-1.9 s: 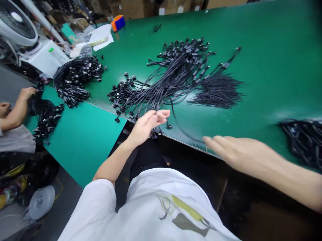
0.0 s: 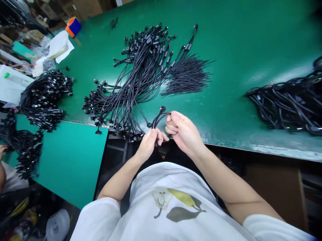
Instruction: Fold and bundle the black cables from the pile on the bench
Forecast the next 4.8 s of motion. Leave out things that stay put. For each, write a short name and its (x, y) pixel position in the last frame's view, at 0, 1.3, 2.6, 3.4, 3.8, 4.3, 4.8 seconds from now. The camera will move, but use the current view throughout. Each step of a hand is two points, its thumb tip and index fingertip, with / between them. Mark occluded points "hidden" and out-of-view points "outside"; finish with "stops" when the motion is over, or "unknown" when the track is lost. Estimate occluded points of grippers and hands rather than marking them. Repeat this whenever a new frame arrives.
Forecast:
black cable: (160, 118) (169, 136) (166, 113) (179, 113) (181, 115) (179, 125) (163, 120)
black twist tie: hidden hidden hidden (175, 119) (171, 120) (167, 122) (163, 124)
left hand: (154, 127)/(160, 138) (167, 129)/(177, 139) (167, 118)/(167, 128) (180, 117)/(184, 114) (176, 126)/(179, 119) (177, 133)/(178, 136) (163, 119)/(165, 121)
right hand: (171, 111)/(170, 121) (175, 103)/(169, 113) (196, 86)/(187, 92) (188, 122)/(188, 127) (178, 134)/(169, 131) (179, 138)/(177, 134) (167, 124)/(171, 130)

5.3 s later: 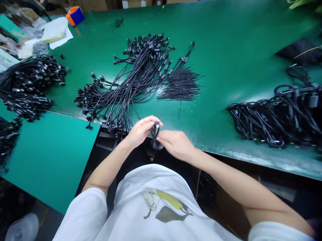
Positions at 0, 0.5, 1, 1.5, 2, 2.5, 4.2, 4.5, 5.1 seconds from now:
black cable: (155, 134) (162, 122) (162, 117) (161, 121) (170, 119) (179, 120) hidden hidden hidden
black cable: hidden hidden hidden hidden hidden hidden hidden (108, 100) (87, 73)
left hand: (157, 125)/(161, 129) (165, 128)/(164, 134) (161, 117)/(166, 121) (159, 121)/(157, 116) (164, 120)/(169, 110) (175, 124)/(179, 110) (96, 108)/(98, 106) (96, 110)/(97, 110) (57, 126)/(62, 132)
right hand: (160, 136)/(163, 143) (165, 129)/(166, 134) (166, 124)/(158, 127) (170, 126)/(168, 120) (176, 126)/(175, 126) (184, 127)/(187, 127) (170, 94)/(170, 94) (120, 94)/(119, 95) (109, 29)/(114, 32)

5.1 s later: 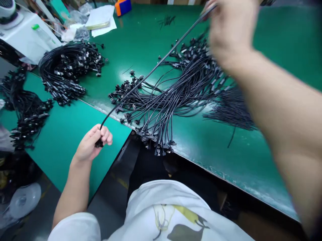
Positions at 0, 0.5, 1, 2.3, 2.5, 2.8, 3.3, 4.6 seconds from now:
black cable: (150, 72) (193, 140) (186, 139) (215, 153) (219, 163) (220, 172) (222, 180) (237, 167)
left hand: (102, 128)/(103, 134) (185, 158)/(189, 151) (161, 135)/(170, 142) (215, 162)/(202, 174) (223, 178)/(201, 172) (219, 189)/(209, 173) (216, 172)/(215, 192) (237, 177)/(220, 180)
right hand: (196, 20)/(192, 25) (219, 171)/(211, 166) (275, 161)/(259, 145) (242, 152)/(222, 159) (263, 171)/(229, 170) (265, 166)/(231, 165) (261, 158)/(222, 158) (264, 154)/(236, 150)

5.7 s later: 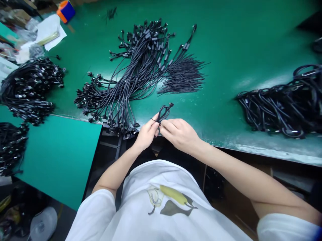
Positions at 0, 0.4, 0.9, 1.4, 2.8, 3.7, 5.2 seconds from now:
black cable: (163, 116) (164, 116) (167, 124) (155, 116) (158, 123) (161, 123) hidden
left hand: (160, 123)/(161, 114) (159, 126)/(163, 122) (167, 133)/(164, 137) (153, 122)/(158, 121) (163, 127)/(160, 113) (158, 111)/(160, 111) (102, 106)/(101, 103)
right hand: (163, 130)/(162, 131) (159, 138)/(156, 140) (163, 138)/(164, 134) (157, 123)/(158, 129) (161, 126)/(164, 135) (175, 124)/(167, 119) unknown

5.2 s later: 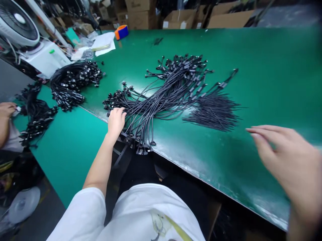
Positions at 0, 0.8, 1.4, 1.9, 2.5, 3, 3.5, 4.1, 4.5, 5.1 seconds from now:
black cable: hidden (129, 99) (164, 65) (158, 126) (178, 148) (168, 132) (174, 133) (180, 142) (186, 151) (199, 161)
left hand: (127, 114)/(127, 110) (105, 113)/(105, 120) (100, 121)/(102, 128) (154, 139)/(160, 142) (167, 154)/(169, 166) (158, 136)/(164, 142) (167, 133)/(173, 138) (179, 146)/(175, 159) (194, 172)/(177, 161) (199, 177)/(191, 169)

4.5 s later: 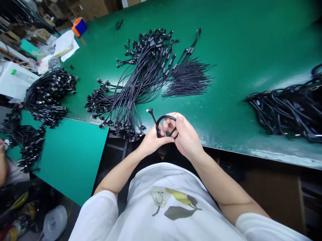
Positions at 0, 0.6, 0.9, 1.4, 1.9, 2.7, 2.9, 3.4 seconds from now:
black cable: (164, 124) (175, 128) (176, 130) (170, 128) (170, 127) (145, 109) (148, 108) (166, 126)
left hand: (177, 139)/(162, 136) (179, 141)/(175, 138) (168, 128)/(179, 138) (164, 128)/(168, 138) (164, 128)/(163, 141) (130, 111)/(136, 104) (142, 116)/(149, 114) (165, 134)/(164, 140)
right hand: (180, 115)/(171, 123) (170, 114)/(170, 113) (174, 109)/(173, 111) (180, 117)/(174, 115) (180, 120)/(180, 129) (190, 131)/(182, 124) (184, 141)/(175, 136) (175, 126)/(172, 115)

